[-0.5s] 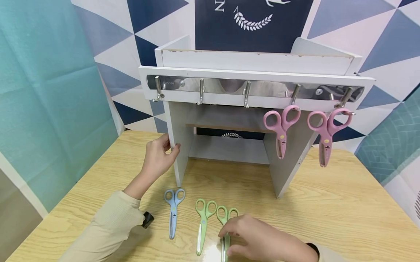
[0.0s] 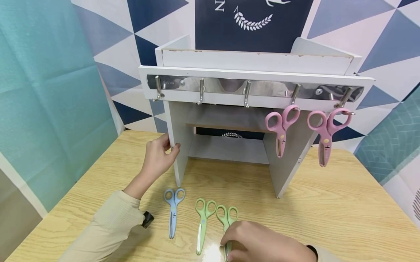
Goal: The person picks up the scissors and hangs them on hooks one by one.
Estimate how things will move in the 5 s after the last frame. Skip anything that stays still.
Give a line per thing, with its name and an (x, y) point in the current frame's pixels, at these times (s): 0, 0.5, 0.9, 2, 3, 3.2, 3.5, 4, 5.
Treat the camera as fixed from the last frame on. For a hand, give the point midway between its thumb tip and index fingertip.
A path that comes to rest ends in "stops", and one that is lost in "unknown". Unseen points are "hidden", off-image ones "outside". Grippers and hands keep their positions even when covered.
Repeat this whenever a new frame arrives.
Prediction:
green scissors: (227, 228) (235, 217) (242, 211) (241, 213) (241, 214) stops
right hand: (231, 253) (243, 241) (250, 232) (256, 221) stops

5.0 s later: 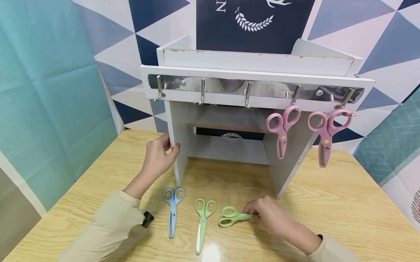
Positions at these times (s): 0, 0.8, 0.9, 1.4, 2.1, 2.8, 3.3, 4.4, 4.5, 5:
green scissors: (240, 216) (237, 205) (237, 204) (235, 197) (233, 190) (229, 183) (230, 178) (229, 165) (229, 164) (232, 157)
right hand: (255, 219) (252, 212) (252, 210) (249, 203) (248, 198) (243, 191) (242, 187) (240, 176) (240, 176) (243, 169)

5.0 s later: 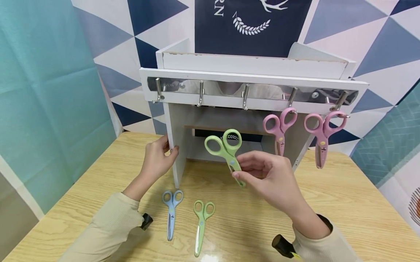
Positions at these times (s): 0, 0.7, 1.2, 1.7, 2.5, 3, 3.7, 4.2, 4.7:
green scissors: (230, 159) (235, 145) (238, 137) (238, 138) (238, 132) stops
green scissors: (201, 223) (201, 223) (201, 223) (201, 223) (201, 223) (201, 223) (201, 223) (204, 223) (218, 219)
right hand: (241, 170) (246, 158) (248, 150) (247, 149) (243, 165) (223, 189) (204, 238) (210, 244) (224, 236)

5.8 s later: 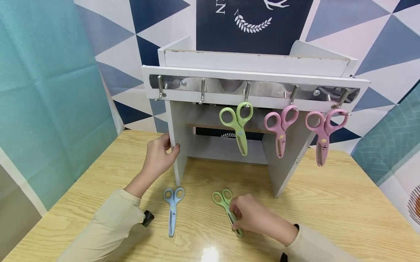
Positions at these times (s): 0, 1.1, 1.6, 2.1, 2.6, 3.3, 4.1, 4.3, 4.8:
green scissors: (228, 210) (221, 213) (219, 212) (218, 214) (218, 214) (215, 209) (212, 199) (212, 197) (210, 188)
right hand: (239, 223) (237, 221) (236, 219) (236, 217) (238, 217) (233, 212) (228, 205) (228, 203) (226, 195)

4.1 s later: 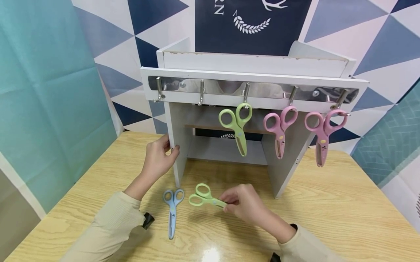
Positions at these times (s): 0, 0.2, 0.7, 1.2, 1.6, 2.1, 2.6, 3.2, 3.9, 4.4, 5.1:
green scissors: (212, 200) (212, 198) (210, 190) (206, 181) (205, 175) (202, 168) (202, 157) (204, 141) (202, 130) stops
right hand: (228, 206) (228, 204) (226, 197) (222, 189) (219, 185) (216, 178) (216, 168) (217, 153) (214, 142) stops

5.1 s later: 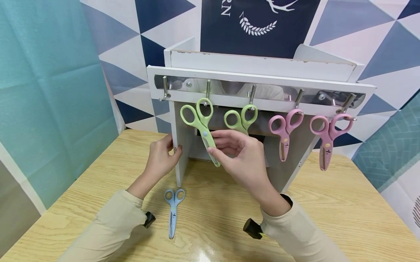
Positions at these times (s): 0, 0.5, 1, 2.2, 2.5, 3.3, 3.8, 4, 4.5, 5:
blue scissors: (173, 210) (173, 210) (173, 210) (175, 210) (176, 210) (200, 210) stops
right hand: (216, 142) (215, 147) (216, 166) (184, 232) (188, 233) (219, 226) (218, 220) (217, 221) (217, 217) (217, 215)

